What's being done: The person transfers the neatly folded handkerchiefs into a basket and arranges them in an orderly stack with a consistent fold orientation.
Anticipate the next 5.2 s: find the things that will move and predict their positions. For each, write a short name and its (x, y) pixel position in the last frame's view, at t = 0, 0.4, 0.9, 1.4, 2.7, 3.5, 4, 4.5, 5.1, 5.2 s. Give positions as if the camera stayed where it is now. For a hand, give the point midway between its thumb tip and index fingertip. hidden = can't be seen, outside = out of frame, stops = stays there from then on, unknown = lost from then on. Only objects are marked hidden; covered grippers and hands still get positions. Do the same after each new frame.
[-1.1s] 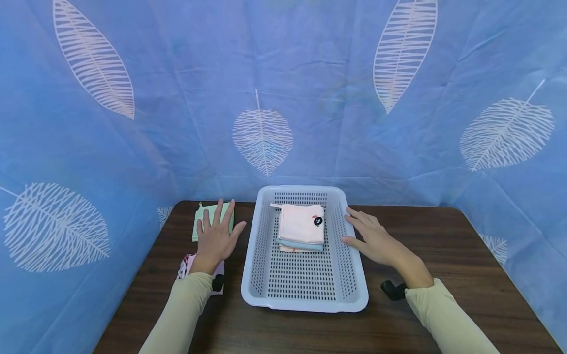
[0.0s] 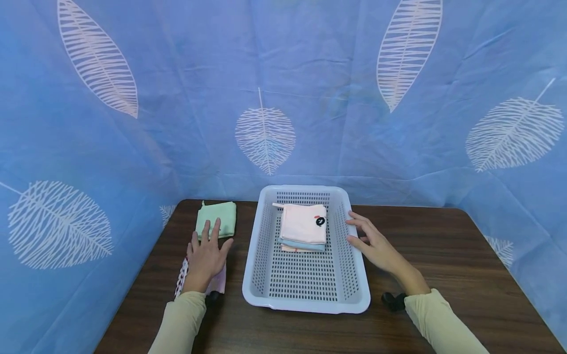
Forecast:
left hand: (230, 228) (224, 233) (218, 239) (210, 249) (201, 263) (206, 265) (206, 264) (204, 258) (205, 253) (206, 253)

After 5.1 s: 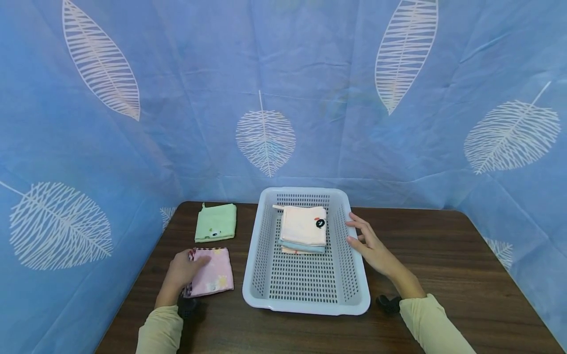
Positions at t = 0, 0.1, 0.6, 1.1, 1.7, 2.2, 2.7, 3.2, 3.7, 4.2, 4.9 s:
pink folded handkerchief with checkered trim: (208, 271) (208, 270) (206, 266) (204, 256) (204, 243) (208, 235) (214, 227) (217, 222) (224, 221) (231, 218) (244, 216)
left hand: (206, 255) (207, 254) (206, 253) (200, 243) (197, 230) (201, 223) (206, 219) (212, 211) (219, 211) (226, 209) (239, 204)

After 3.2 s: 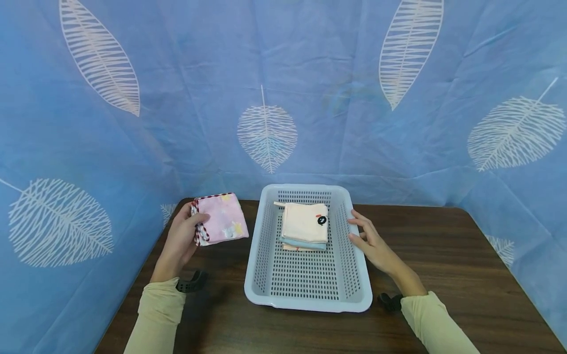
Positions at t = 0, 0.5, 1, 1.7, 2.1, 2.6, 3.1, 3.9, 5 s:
pink folded handkerchief with checkered trim: (219, 219) (226, 218) (232, 215) (245, 213) (252, 210) (257, 207) (268, 205) (284, 198) (303, 194)
left hand: (213, 208) (221, 208) (228, 206) (241, 200) (247, 199) (252, 195) (262, 195) (276, 189) (293, 182)

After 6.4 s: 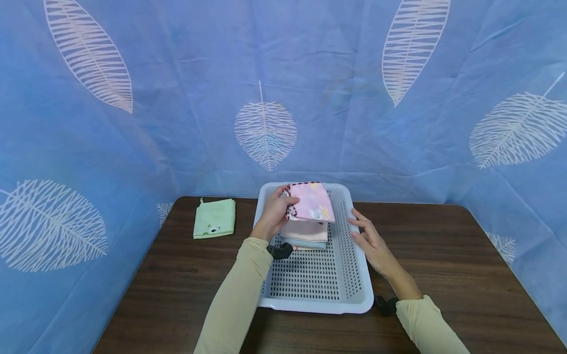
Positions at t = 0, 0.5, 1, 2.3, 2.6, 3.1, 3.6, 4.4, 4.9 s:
pink folded handkerchief with checkered trim: (309, 202) (309, 206) (307, 211) (307, 218) stops
left hand: (302, 191) (302, 193) (301, 196) (301, 202) (300, 204) (304, 203) (308, 201) (316, 193) (316, 188)

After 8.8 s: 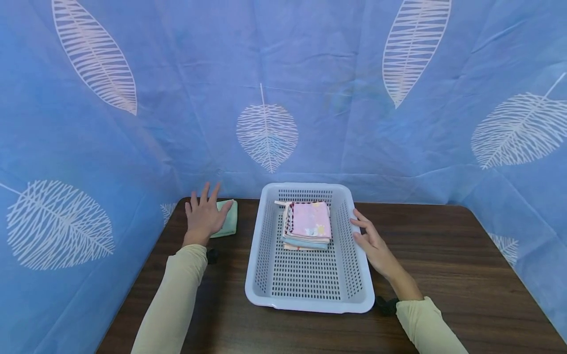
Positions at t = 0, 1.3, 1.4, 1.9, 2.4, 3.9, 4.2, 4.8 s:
left hand: (231, 192) (217, 210) (216, 211) (215, 219) (214, 221) (216, 226) (220, 229) (213, 224)

